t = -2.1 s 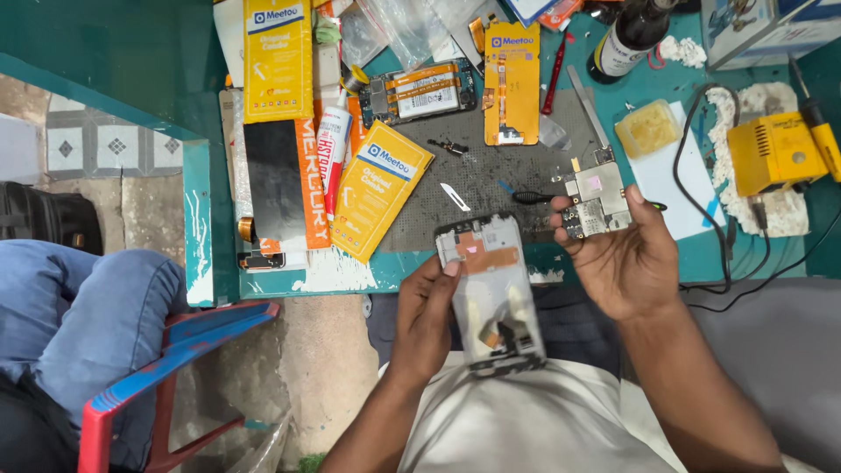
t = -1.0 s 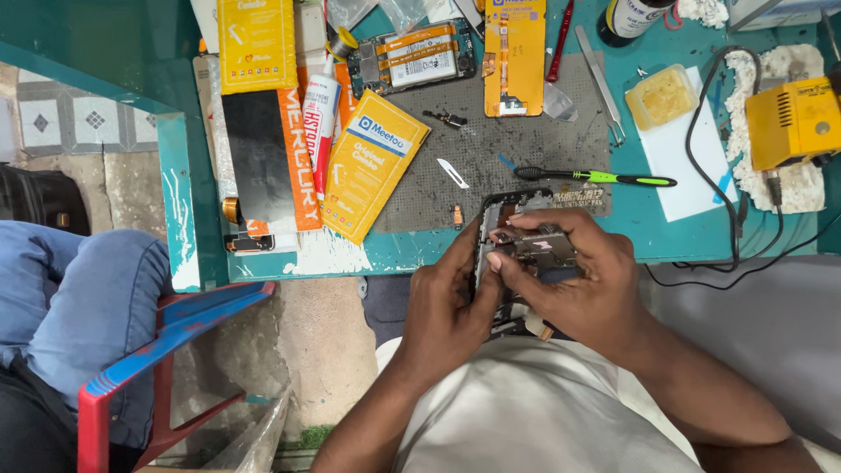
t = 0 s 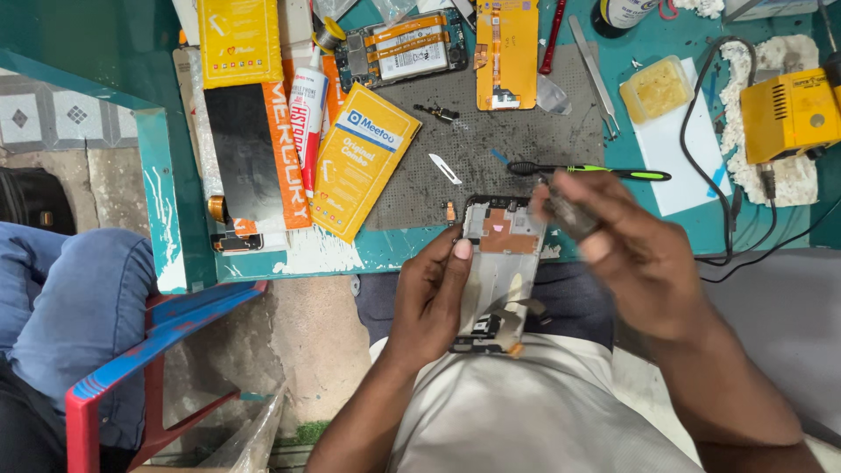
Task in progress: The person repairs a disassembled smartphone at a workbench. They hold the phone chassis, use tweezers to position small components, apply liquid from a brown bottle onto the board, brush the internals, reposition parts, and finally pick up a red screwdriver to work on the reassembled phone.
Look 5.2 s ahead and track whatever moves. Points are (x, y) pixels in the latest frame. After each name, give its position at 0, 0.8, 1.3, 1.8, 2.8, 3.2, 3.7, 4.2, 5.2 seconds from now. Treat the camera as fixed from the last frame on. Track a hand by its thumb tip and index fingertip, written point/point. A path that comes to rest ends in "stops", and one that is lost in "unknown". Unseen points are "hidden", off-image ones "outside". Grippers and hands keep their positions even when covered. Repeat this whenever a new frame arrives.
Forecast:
smartphone chassis with flex cables: (498, 275) (500, 286) (502, 290) (510, 290) (406, 277) (440, 284) (493, 284) (523, 300) (526, 305)
phone motherboard with metal shields: (568, 213) (520, 242) (521, 241) (522, 239) (391, 235) (433, 241) (500, 235) (528, 245) (528, 249)
small component with copper-colored tab: (451, 210) (451, 210) (451, 210) (451, 210) (451, 210) (484, 207) (543, 202) (517, 267) (524, 273)
left hand: (467, 243)/(493, 234) (468, 250)/(501, 241) (467, 253)/(499, 246) (470, 253)/(505, 251) (396, 253)/(393, 237) (437, 260)/(436, 244) (486, 264)/(467, 240) (518, 279)/(516, 234) (514, 279)/(521, 240)
right hand: (572, 251)/(562, 179) (515, 281)/(518, 237) (517, 288)/(505, 251) (539, 268)/(559, 200) (487, 221)/(488, 207) (470, 238)/(455, 206) (574, 200)/(580, 183) (533, 261)/(541, 240) (530, 275)/(537, 255)

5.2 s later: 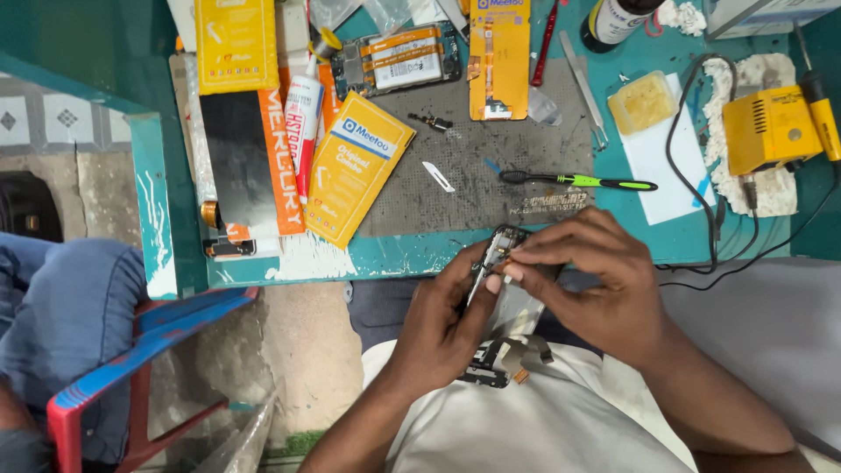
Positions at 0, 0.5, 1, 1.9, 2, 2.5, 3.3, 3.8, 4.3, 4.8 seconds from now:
smartphone chassis with flex cables: (509, 305) (507, 308) (496, 311) (457, 306) (464, 304) (485, 318) (496, 328) (501, 328) (501, 320) (508, 323)
phone motherboard with metal shields: (510, 250) (516, 261) (507, 270) (457, 264) (465, 262) (491, 281) (508, 290) (511, 288) (514, 279) (520, 284)
small component with copper-colored tab: (507, 267) (518, 267) (570, 243) (533, 209) (529, 214) (460, 270) (498, 261) (500, 259) (546, 257) (557, 265)
left hand: (497, 279)/(503, 241) (500, 287)/(501, 249) (490, 296)/(483, 264) (460, 281)/(452, 254) (463, 288)/(455, 250) (481, 300)/(466, 256) (464, 298)/(476, 276) (471, 297)/(480, 270) (464, 291)/(480, 264) (473, 296)/(480, 263)
right hand: (512, 275)/(519, 255) (524, 276)/(540, 255) (586, 253)/(588, 234) (552, 219)/(556, 210) (547, 223)/(552, 211) (493, 274)/(489, 254) (533, 260)/(537, 244) (538, 257)/(545, 248) (567, 254)/(555, 267) (577, 272)/(567, 279)

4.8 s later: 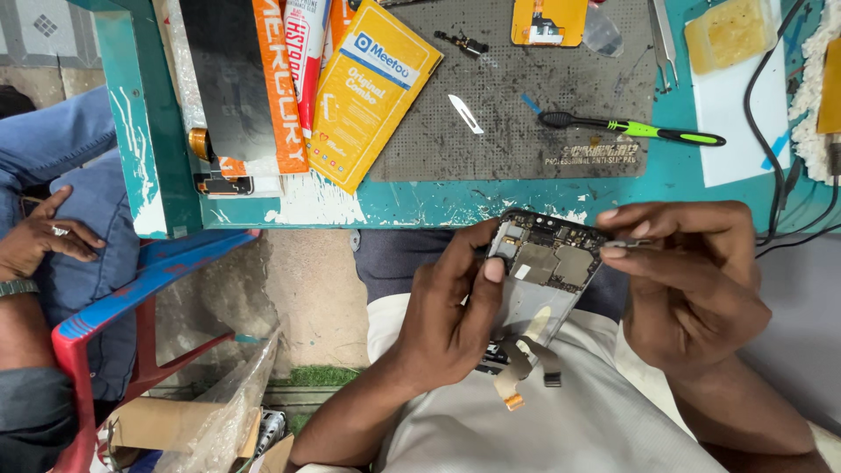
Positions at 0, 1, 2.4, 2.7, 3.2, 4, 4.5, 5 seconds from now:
phone motherboard with metal shields: (552, 254) (553, 244) (559, 246) (554, 239) (552, 237) (572, 253) (564, 258) (557, 250)
small component with copper-colored tab: (623, 243) (576, 261) (572, 262) (550, 259) (542, 259) (655, 215) (642, 228) (659, 223)
left hand: (494, 263)/(505, 225) (512, 284)/(519, 200) (514, 261)/(532, 218) (511, 284)/(532, 205) (520, 289)/(531, 200) (522, 273)/(533, 204) (519, 280)/(524, 232) (518, 277)/(521, 230)
right hand: (625, 246)/(612, 253) (565, 281)/(525, 265) (584, 252)/(597, 240) (564, 257)/(576, 237) (555, 262)/(567, 245) (683, 200)/(689, 198) (673, 231)/(685, 211) (684, 222)/(687, 210)

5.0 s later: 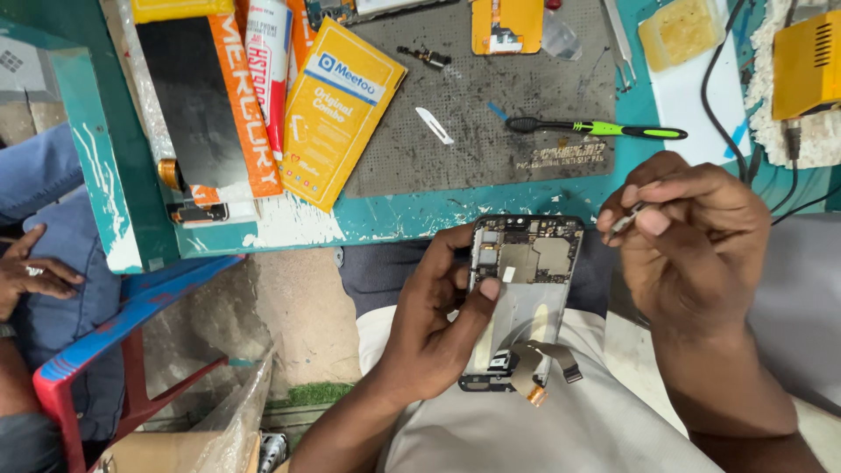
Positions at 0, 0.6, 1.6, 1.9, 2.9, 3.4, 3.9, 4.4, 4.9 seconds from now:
smartphone chassis with flex cables: (520, 304) (521, 307) (522, 323) (522, 323) (519, 320) (525, 317) (521, 316) (517, 314) (514, 306)
phone motherboard with metal shields: (531, 254) (530, 254) (527, 252) (528, 253) (543, 261) (551, 266) (547, 273) (539, 275) (530, 261)
small component with copper-colored tab: (626, 219) (564, 251) (517, 281) (516, 281) (508, 270) (513, 266) (507, 268) (506, 267) (554, 251)
left hand: (494, 283)/(494, 236) (505, 301)/(491, 214) (513, 316)/(503, 222) (513, 315)/(505, 223) (507, 293)/(511, 236) (508, 295)/(508, 240) (504, 292)/(506, 230) (498, 292)/(497, 224) (499, 292)/(494, 211)
right hand: (649, 217)/(650, 206) (588, 251)/(608, 234) (531, 270)/(549, 258) (530, 272)/(551, 260) (519, 264)/(549, 252) (525, 263)/(539, 240) (513, 275)/(520, 251) (506, 280)/(508, 250) (562, 259)/(565, 228)

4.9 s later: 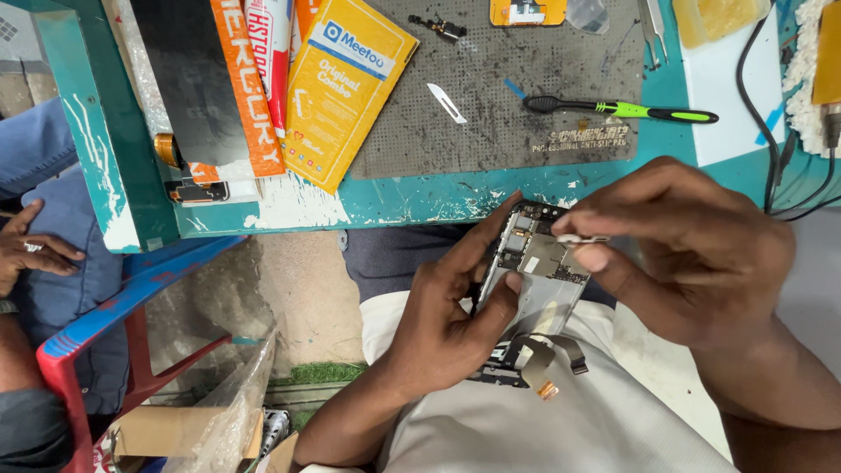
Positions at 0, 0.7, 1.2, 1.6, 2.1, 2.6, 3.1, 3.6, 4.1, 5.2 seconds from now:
phone motherboard with metal shields: (549, 250) (545, 262) (549, 275) (552, 274) (555, 251) (545, 237) (552, 239) (550, 240) (548, 242) (551, 250)
small component with copper-colored tab: (578, 239) (531, 245) (518, 268) (517, 266) (677, 170) (609, 150) (561, 119) (553, 122) (559, 124) (561, 128)
left hand: (516, 281)/(512, 195) (517, 286)/(514, 199) (516, 293)/(513, 204) (525, 284)/(512, 201) (515, 280)/(506, 210) (509, 276)/(494, 204) (506, 276)/(493, 208) (505, 276)/(489, 207) (506, 281)/(491, 210) (508, 286)/(496, 221)
right hand: (586, 248)/(592, 215) (565, 271)/(546, 248) (556, 279)/(538, 251) (550, 268)/(531, 244) (697, 160)/(714, 139) (626, 158)/(633, 145) (577, 127)/(579, 115) (563, 136)/(571, 127) stops

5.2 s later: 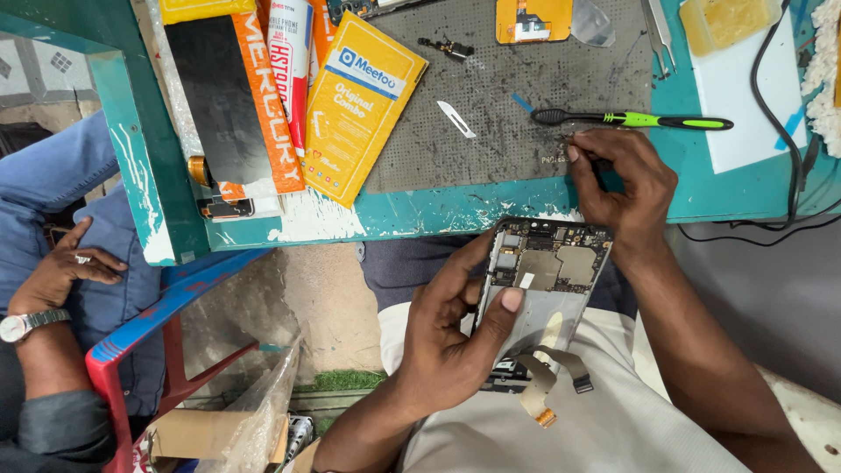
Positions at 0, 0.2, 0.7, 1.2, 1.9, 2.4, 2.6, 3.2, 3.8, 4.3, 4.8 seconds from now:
smartphone chassis with flex cables: (536, 307) (535, 308) (525, 297) (526, 245) (511, 208) (508, 175) (504, 189) (495, 201) (473, 166) stops
phone motherboard with metal shields: (556, 260) (556, 260) (543, 251) (538, 200) (525, 167) (514, 126) (503, 131) (505, 151) (534, 122) (479, 158) (476, 202)
left hand: (514, 296)/(502, 233) (513, 297)/(501, 234) (507, 289)/(496, 226) (493, 227)/(484, 191) (479, 184)/(471, 167) (475, 172)/(459, 137) (492, 189)/(482, 153) (482, 195)/(466, 154) (454, 165)/(429, 136) (476, 184)/(454, 177) (468, 211)/(458, 180)
right hand: (576, 150)/(582, 139) (576, 149)/(583, 137) (578, 151)/(582, 139) (568, 214)/(573, 165) (541, 195)/(554, 147) (534, 139)/(529, 89) (512, 173)/(529, 79) (505, 159)/(494, 117) (567, 95)/(544, 86) (680, 65)/(664, 44) (572, 141)/(573, 125)

